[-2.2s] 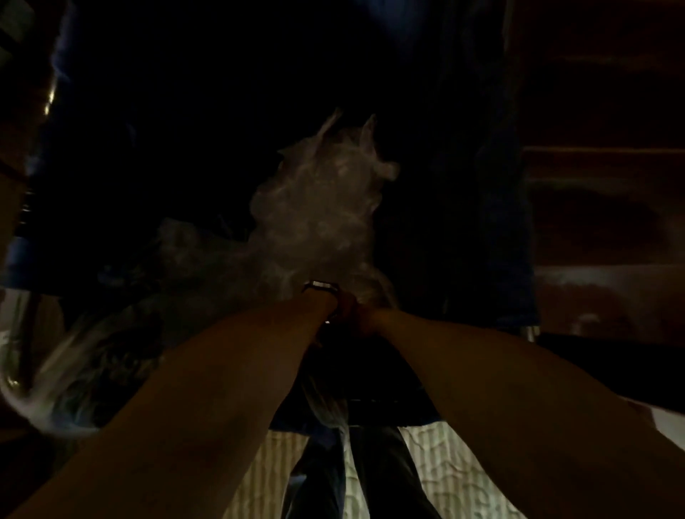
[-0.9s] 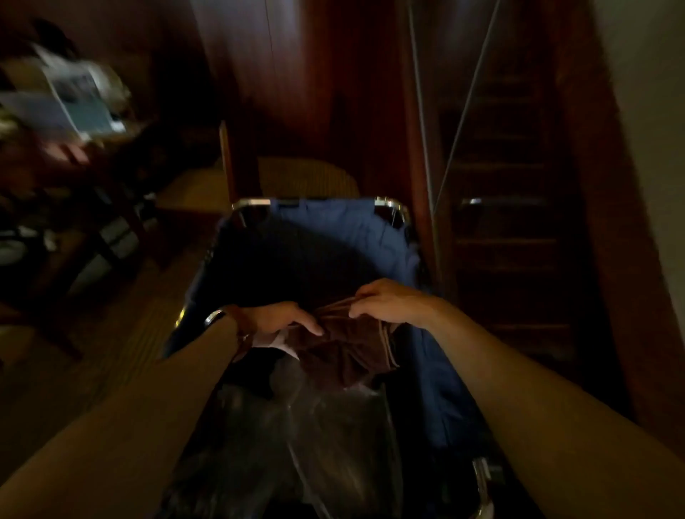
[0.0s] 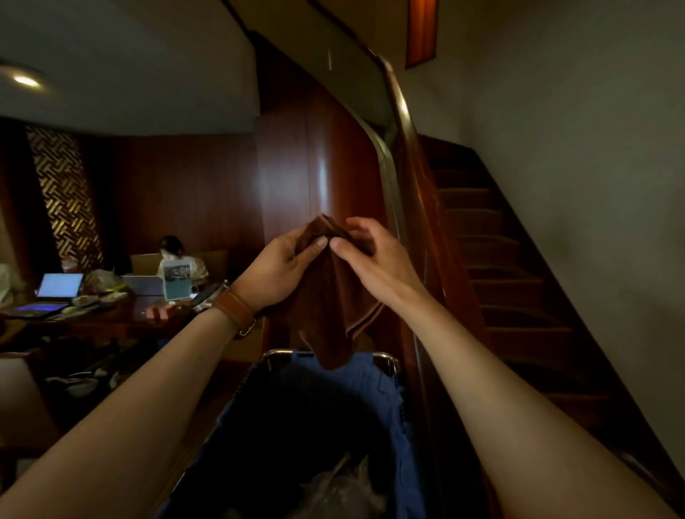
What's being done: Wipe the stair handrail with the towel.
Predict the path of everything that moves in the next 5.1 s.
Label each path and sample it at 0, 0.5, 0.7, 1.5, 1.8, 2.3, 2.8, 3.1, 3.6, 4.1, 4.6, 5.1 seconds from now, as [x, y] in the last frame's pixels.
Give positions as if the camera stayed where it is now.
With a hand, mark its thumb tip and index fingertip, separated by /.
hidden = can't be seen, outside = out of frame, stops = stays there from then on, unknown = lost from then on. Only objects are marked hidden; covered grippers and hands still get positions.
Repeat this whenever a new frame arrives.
brown towel: [330, 294] [362, 331] [416, 413] [550, 454] [546, 496] [531, 486] [532, 501] [528, 495] [509, 433] [497, 385] [476, 338] [464, 297]
left hand: [324, 239]/[338, 230] [391, 273]/[383, 271] [395, 391]/[390, 338] outside/[515, 483] outside/[472, 496] outside/[528, 472] outside/[506, 466] outside/[494, 487] [553, 467]/[480, 436] [532, 408]/[470, 379] [506, 357]/[456, 328] [490, 310]/[445, 286]
right hand: [334, 236]/[342, 223] [382, 222]/[370, 213] [391, 232]/[382, 230] [547, 298]/[539, 286] [526, 381]/[513, 371] [518, 382]/[512, 375] [502, 434]/[480, 416] [495, 461]/[469, 437] [485, 404]/[458, 379] [474, 360]/[450, 340] [458, 314]/[439, 301] [449, 276]/[431, 267]

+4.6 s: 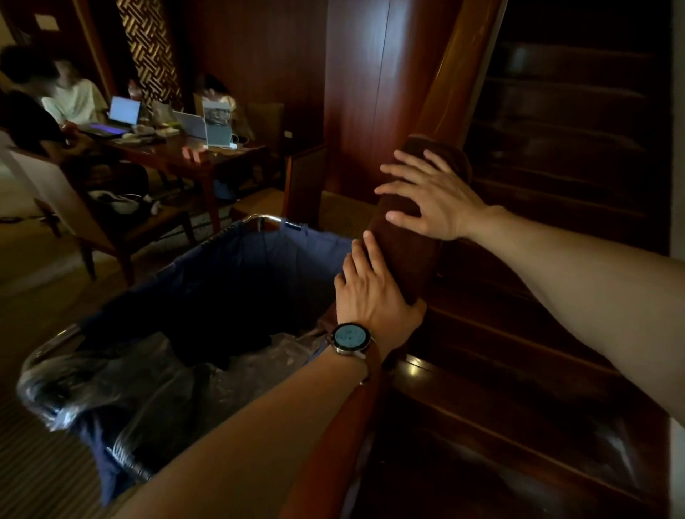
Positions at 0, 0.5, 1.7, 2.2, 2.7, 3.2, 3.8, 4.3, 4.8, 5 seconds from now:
brown towel: [401, 253] [425, 191] [475, 48] outside outside outside outside outside outside outside
left hand: [425, 292]/[367, 230] [452, 219]/[393, 165] [501, 59]/[454, 19] outside outside outside outside outside outside outside
right hand: [389, 212]/[380, 188] [413, 153]/[401, 136] [465, 16]/[451, 9] outside outside outside outside outside outside outside

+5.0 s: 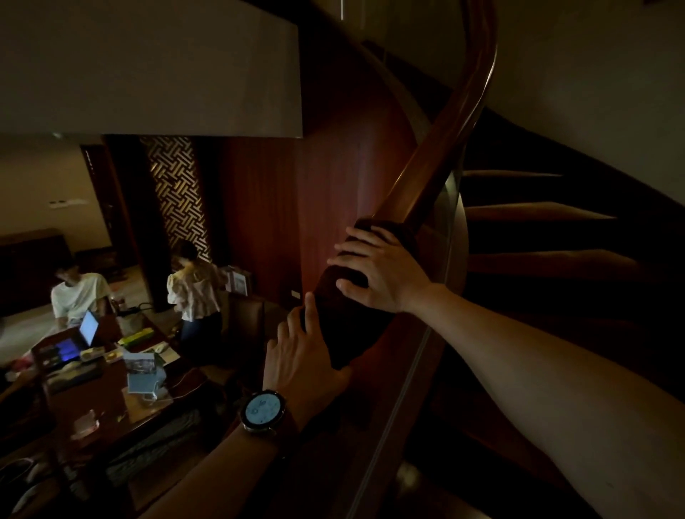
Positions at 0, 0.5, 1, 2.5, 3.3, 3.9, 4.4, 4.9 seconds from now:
brown towel: [345, 321] [387, 248] [380, 266] [483, 78] [491, 33] outside outside outside
left hand: [354, 360]/[309, 287] [397, 276]/[356, 218] [398, 297]/[349, 245] [497, 91]/[461, 64] [502, 47]/[475, 18] [495, 4]/outside outside outside
right hand: [338, 278]/[332, 258] [381, 209]/[373, 197] [376, 225]/[368, 205] [477, 54]/[463, 49] [484, 12]/[469, 9] outside outside outside

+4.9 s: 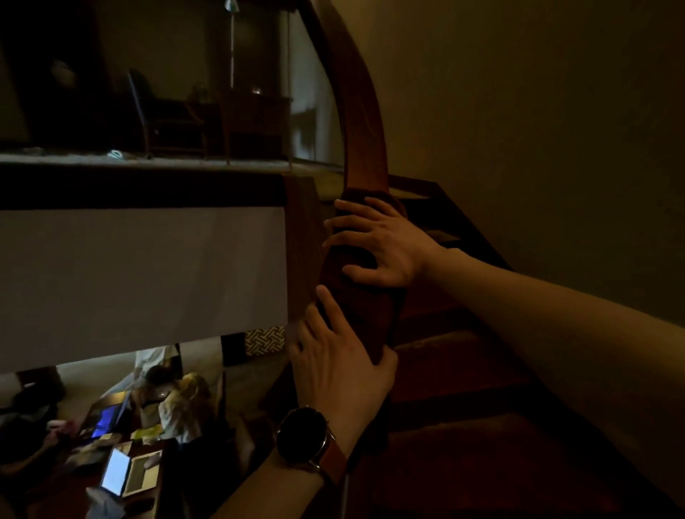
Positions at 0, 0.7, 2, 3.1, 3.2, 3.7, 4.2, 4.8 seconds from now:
brown towel: [362, 304] [372, 181] [350, 51] [321, 2] outside outside outside outside
left hand: [390, 343]/[319, 283] [400, 200]/[341, 162] [380, 48]/[327, 33] [337, 11]/outside [335, 9]/outside outside outside outside
right hand: [344, 263]/[327, 239] [357, 149]/[336, 140] [337, 31]/[319, 28] outside outside outside outside outside

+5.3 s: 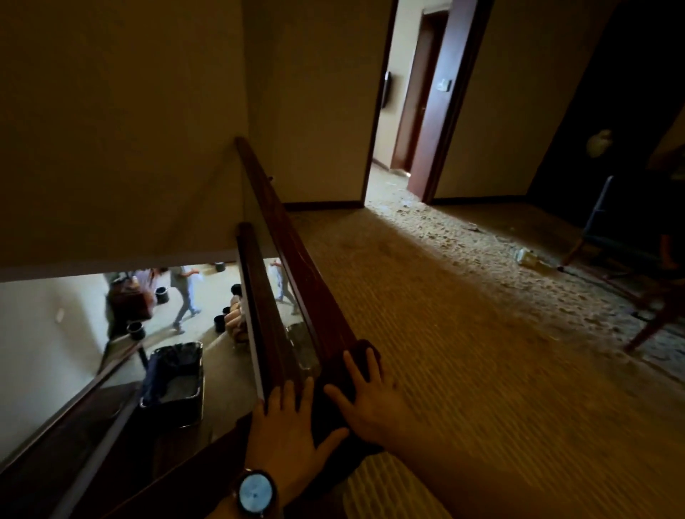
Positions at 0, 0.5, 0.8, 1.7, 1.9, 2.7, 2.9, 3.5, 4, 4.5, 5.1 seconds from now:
brown towel: [327, 417] [352, 385] [346, 356] [301, 266] [294, 248] [274, 200] [270, 192] [257, 168] [251, 154] [248, 146] [244, 140]
left hand: [345, 422]/[309, 374] [383, 387]/[312, 367] [386, 356]/[321, 339] [328, 270]/[287, 259] [319, 253]/[281, 244] [292, 203]/[263, 196] [287, 195]/[259, 188] [272, 171]/[249, 166] [264, 156]/[244, 152] [259, 148]/[241, 142] [250, 140]/[238, 136]
right hand: [329, 388]/[348, 352] [331, 372]/[317, 334] [334, 339]/[316, 315] [295, 254]/[280, 249] [289, 238]/[275, 234] [267, 195]/[258, 192] [263, 187]/[254, 185] [254, 161]/[246, 163] [247, 150]/[240, 151] [243, 144]/[237, 143] [241, 140]/[235, 139]

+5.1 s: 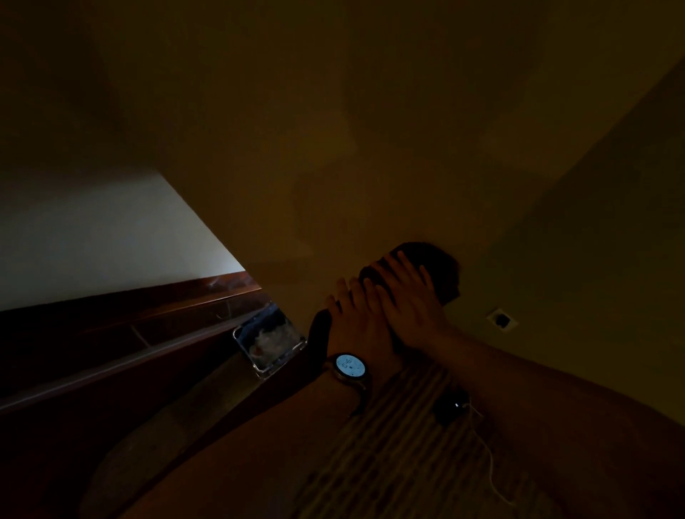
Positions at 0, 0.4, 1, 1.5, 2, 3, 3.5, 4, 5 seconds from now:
brown towel: [382, 296] [384, 302] [305, 401] [288, 409] [327, 372] outside hidden hidden hidden
left hand: [395, 320]/[367, 274] [407, 337]/[364, 275] [320, 447]/[256, 361] [354, 411]/[285, 351] [345, 405]/[297, 347] outside unknown
right hand: [379, 283]/[376, 260] [374, 286]/[380, 257] [326, 380]/[334, 324] [331, 363]/[317, 320] [334, 348]/[325, 316] outside unknown

